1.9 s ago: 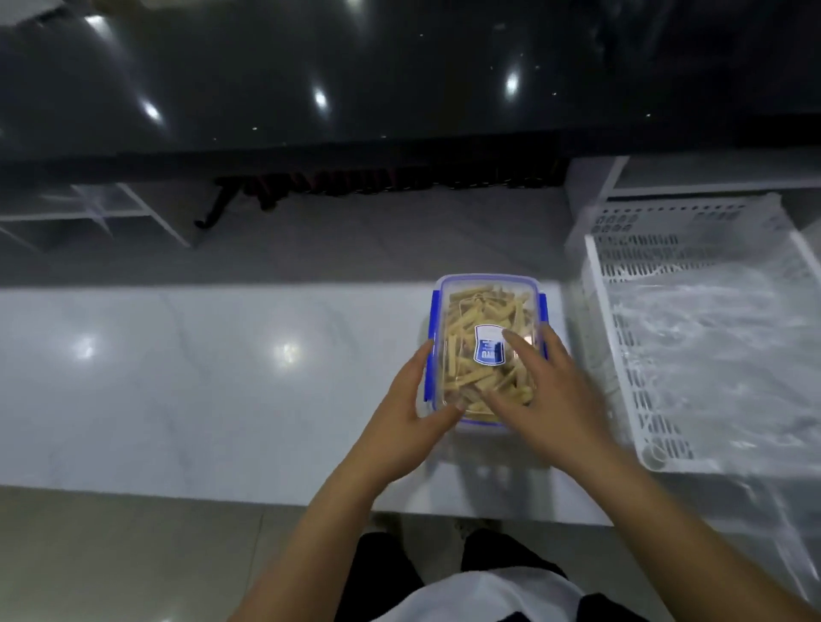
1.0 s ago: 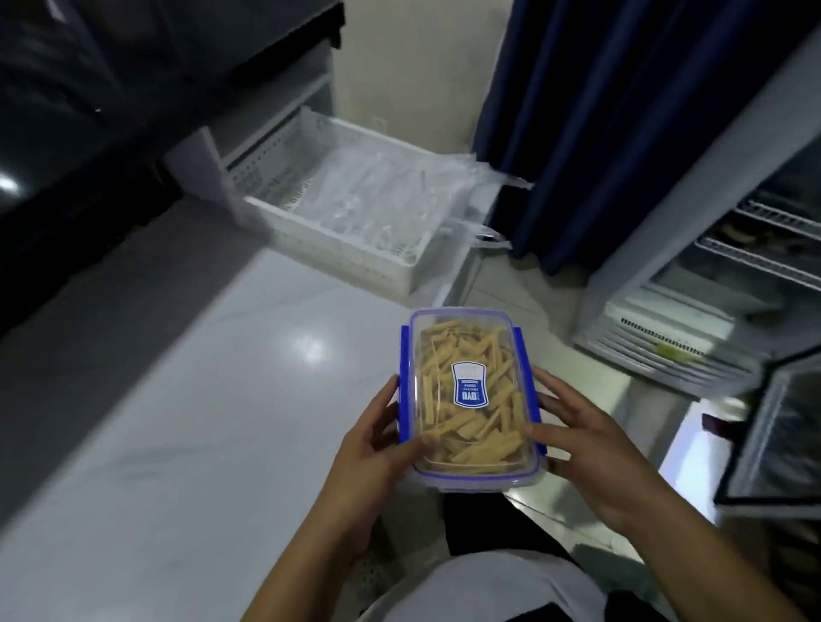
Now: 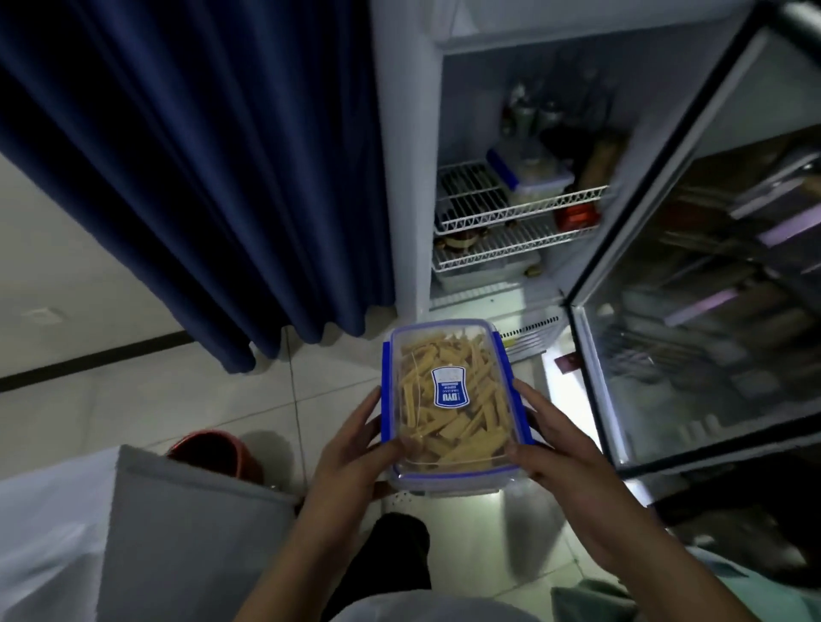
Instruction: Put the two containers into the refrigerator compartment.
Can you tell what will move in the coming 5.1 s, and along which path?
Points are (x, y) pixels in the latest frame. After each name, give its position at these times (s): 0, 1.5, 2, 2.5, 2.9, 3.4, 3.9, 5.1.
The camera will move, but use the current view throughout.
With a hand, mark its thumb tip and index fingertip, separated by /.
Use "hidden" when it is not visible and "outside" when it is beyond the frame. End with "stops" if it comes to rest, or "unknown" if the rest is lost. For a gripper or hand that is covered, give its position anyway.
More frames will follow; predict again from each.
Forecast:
clear blue-clip container of yellow sticks: (452, 403) (497, 195) (490, 175) (479, 166) (478, 169) (477, 171) (480, 170) (475, 179)
left hand: (405, 439)/(392, 382) (515, 226)/(498, 192) (488, 216)/(493, 190) (486, 210)/(487, 171) (500, 217)/(492, 183) (518, 225)/(505, 220) (510, 215)/(499, 185) (574, 294)/(561, 236)
right hand: (506, 450)/(502, 382) (532, 205)/(520, 184) (538, 175)/(530, 167) (543, 206)/(540, 173) (542, 209)/(540, 175) (540, 208)/(537, 174) (541, 209)/(538, 173) (633, 285)/(648, 235)

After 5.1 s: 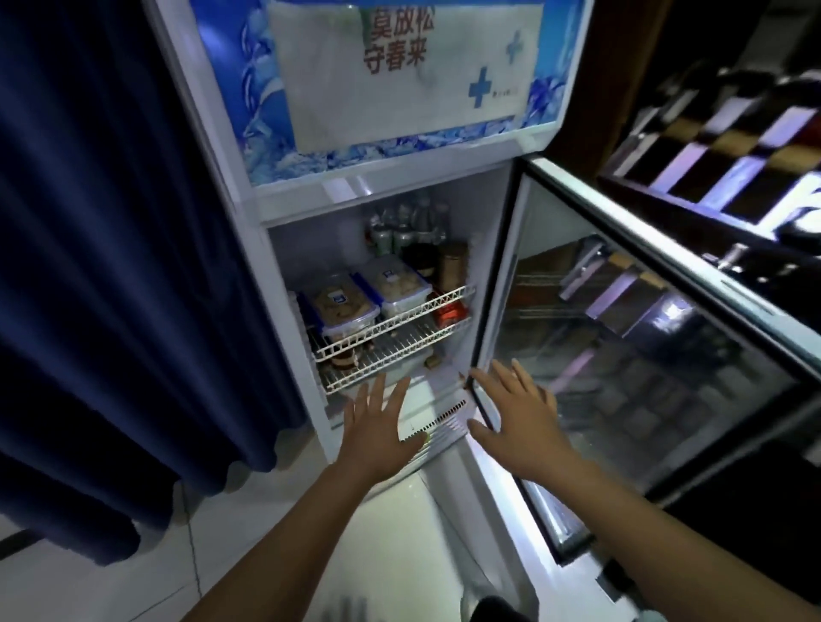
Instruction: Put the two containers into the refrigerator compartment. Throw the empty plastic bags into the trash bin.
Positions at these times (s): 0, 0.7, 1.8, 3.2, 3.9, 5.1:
glass refrigerator door: (629, 359) (644, 361) (482, 315) (422, 259) hidden hidden
left hand: (430, 426)/(408, 369) (813, 414)/outside (448, 374)/(432, 307) (362, 393)/(301, 387) outside unknown
right hand: (469, 417)/(472, 364) outside (460, 325)/(457, 258) (394, 358)/(358, 342) outside unknown

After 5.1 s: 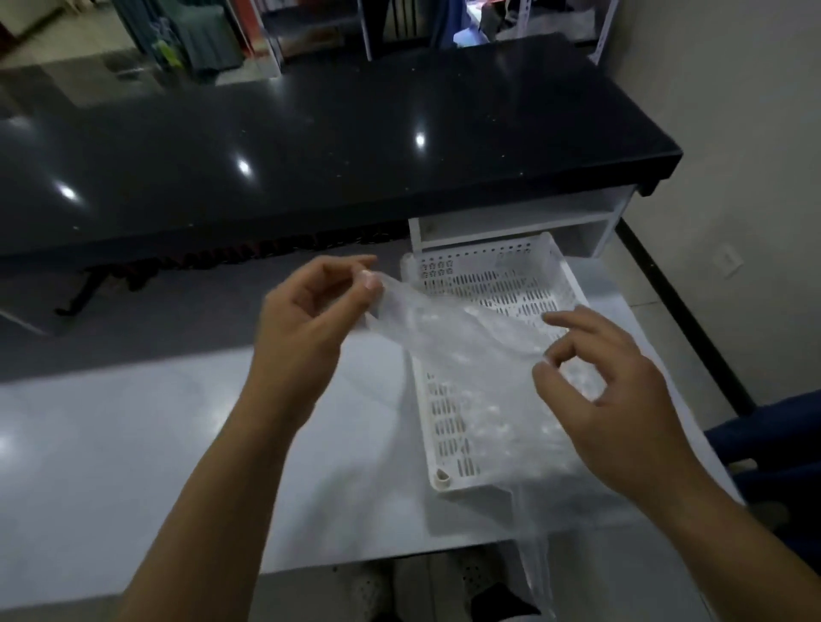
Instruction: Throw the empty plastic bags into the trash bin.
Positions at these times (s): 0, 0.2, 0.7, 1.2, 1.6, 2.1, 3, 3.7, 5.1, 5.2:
clear plastic bag: (488, 372) (356, 335) (277, 448) (311, 445) (292, 454) (290, 409) (290, 409) (283, 455) (326, 450) (328, 441)
clear plastic bag: (543, 418) (543, 418) (543, 418) (543, 418) (543, 418) (549, 423) (289, 412) (299, 435) (338, 435) (338, 429)
left hand: (380, 287)/(384, 282) (223, 338)/(218, 330) (172, 553)/(179, 499) (279, 414)/(272, 378) (276, 407)/(271, 377) (483, 387)/(501, 347) (199, 355)/(215, 308) (275, 423)/(271, 383) (361, 486)/(336, 424) (359, 477)/(338, 425)
right hand: (535, 369)/(548, 381) (372, 436)/(384, 449) (234, 493)/(273, 497) (300, 405)/(320, 367) (293, 405)/(308, 360) (548, 477)/(559, 439) (344, 380)/(342, 380) (321, 410)/(339, 381) (341, 405)/(372, 364) (337, 416)/(355, 369)

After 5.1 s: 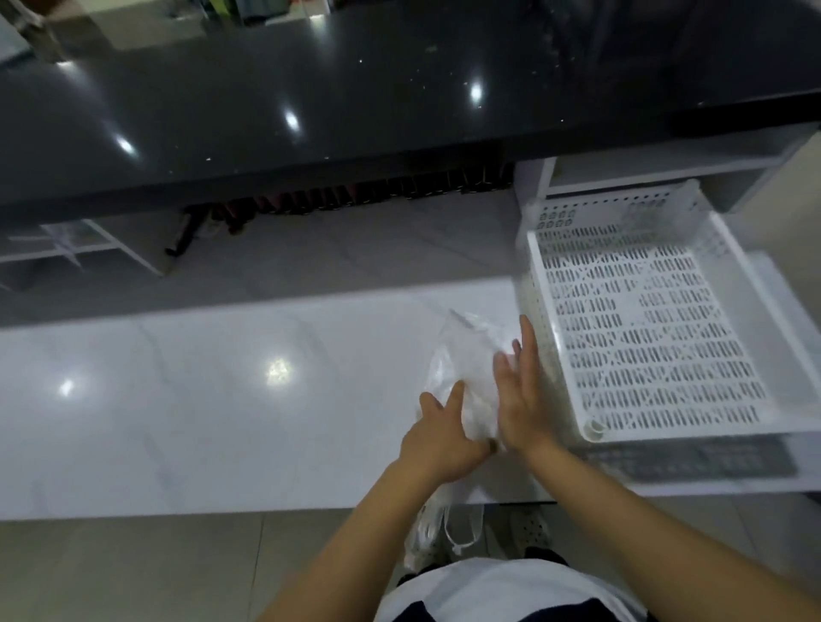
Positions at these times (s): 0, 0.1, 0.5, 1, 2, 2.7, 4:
clear plastic bag: (464, 398) (465, 389) (460, 405) (463, 457) outside outside (677, 407)
clear plastic bag: (468, 385) (468, 379) (463, 395) (476, 451) outside outside (669, 410)
left hand: (498, 435)/(461, 374) (499, 426)/(464, 376) (453, 388)/(436, 337) (465, 429)/(495, 398) outside outside (711, 425)/(686, 417)
right hand: (492, 353)/(517, 314) (479, 365)/(499, 318) (478, 389)/(487, 347) (482, 469)/(492, 400) outside outside (789, 456)/(781, 452)

